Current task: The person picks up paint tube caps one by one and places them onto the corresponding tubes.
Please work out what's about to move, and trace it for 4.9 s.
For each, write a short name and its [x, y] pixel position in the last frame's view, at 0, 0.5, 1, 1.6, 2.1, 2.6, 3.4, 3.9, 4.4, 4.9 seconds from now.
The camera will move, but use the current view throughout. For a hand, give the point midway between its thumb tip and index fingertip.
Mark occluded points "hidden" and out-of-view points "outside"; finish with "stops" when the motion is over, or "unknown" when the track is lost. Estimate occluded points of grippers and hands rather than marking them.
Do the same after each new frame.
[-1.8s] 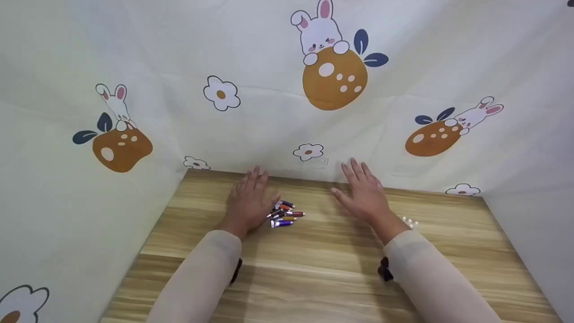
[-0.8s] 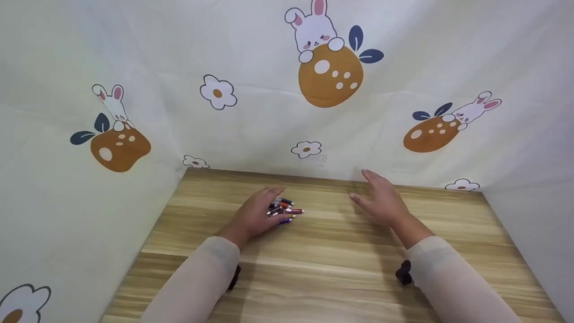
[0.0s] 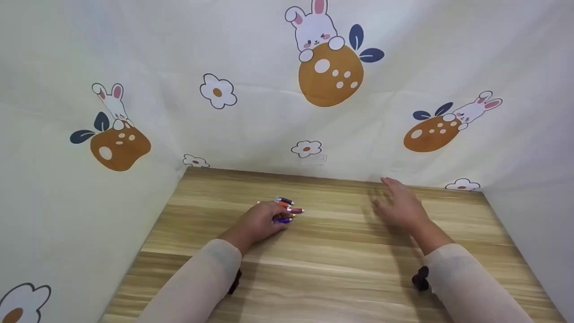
purple paint tube: [283, 221] [281, 223] [279, 224] [279, 219] [280, 212] [282, 210] [284, 191] [294, 185] [297, 188] [299, 187]
small white tube cap: hidden hidden hidden hidden hidden [413, 225] [413, 194] [396, 183] [388, 181] [383, 184]
left hand: [285, 225] [282, 228] [275, 230] [275, 224] [278, 218] [281, 216] [283, 197] [294, 189] stops
right hand: [375, 192] [386, 194] [394, 201] [398, 215] [403, 223] [411, 229] [407, 196] [391, 186] [383, 184] [378, 186]

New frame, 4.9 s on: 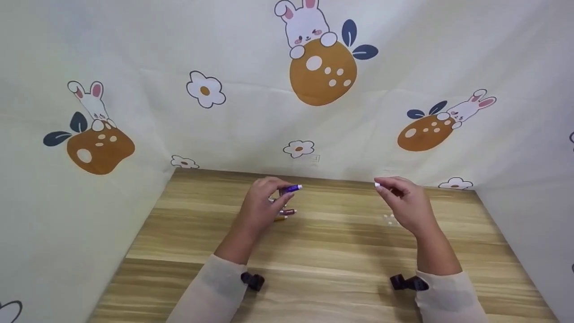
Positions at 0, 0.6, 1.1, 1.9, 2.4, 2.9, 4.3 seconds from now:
purple paint tube: [291, 188] [296, 193] [304, 198] [322, 216] [327, 220] [330, 223] [332, 227]
small white tube cap: [377, 185] [372, 190] [366, 199] [357, 216] [348, 222] [342, 224] [344, 226]
left hand: [289, 193] [296, 198] [302, 202] [318, 220] [322, 225] [325, 229] [327, 231]
right hand: [371, 186] [366, 192] [361, 200] [353, 219] [344, 227] [339, 230] [343, 234]

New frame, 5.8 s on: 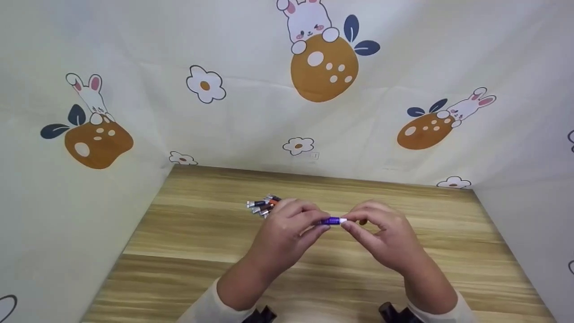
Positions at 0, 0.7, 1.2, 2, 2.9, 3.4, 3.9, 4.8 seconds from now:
purple paint tube: [331, 221] [330, 219] [329, 218] [330, 221] [327, 226] [327, 243] [327, 262] [323, 270]
small white tube cap: [343, 221] [343, 219] [341, 217] [342, 221] [339, 225] [338, 244] [338, 264] [334, 272]
left hand: [326, 226] [325, 225] [324, 223] [326, 227] [322, 230] [321, 248] [319, 268] [317, 276]
right hand: [339, 227] [341, 224] [337, 226] [338, 225] [334, 231] [352, 209] [371, 198] [390, 212]

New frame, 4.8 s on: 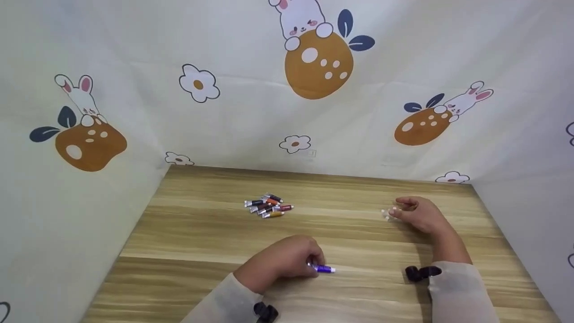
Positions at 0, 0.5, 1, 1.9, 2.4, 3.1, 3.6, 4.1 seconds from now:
ochre yellow paint tube: [274, 214] [274, 214] [274, 214] hidden hidden [275, 218] [275, 214] [282, 207]
small white tube cap: hidden hidden hidden [404, 211] [407, 205] [413, 199] [418, 194] [418, 184]
left hand: [316, 275] [315, 281] [315, 276] [290, 224] [279, 219] [272, 225] [273, 220] [280, 211]
right hand: [388, 209] [390, 215] [394, 217] [398, 212] [404, 207] [410, 200] [415, 193] [414, 186]

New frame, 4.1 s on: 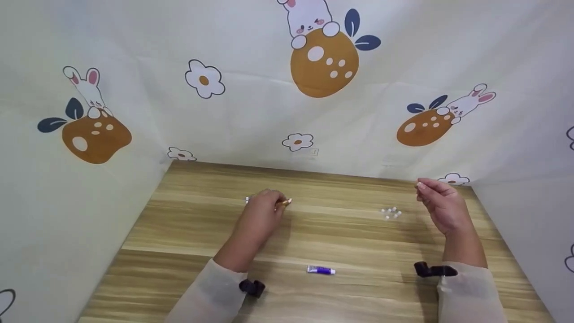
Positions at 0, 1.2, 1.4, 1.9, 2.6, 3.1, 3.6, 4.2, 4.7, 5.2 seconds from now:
ochre yellow paint tube: [284, 204] [302, 201] [305, 202] [308, 205] [313, 207] [316, 210] [318, 213] [323, 216] [327, 223] [330, 223]
small white tube cap: [419, 184] [409, 185] [407, 187] [402, 191] [395, 196] [390, 202] [384, 208] [371, 216] [360, 222] [351, 223]
left hand: [282, 208] [302, 207] [305, 207] [308, 209] [313, 213] [316, 216] [318, 217] [322, 222] [327, 226] [329, 228]
right hand: [414, 186] [405, 189] [403, 191] [397, 196] [391, 201] [387, 206] [382, 212] [367, 222] [357, 228] [346, 227]

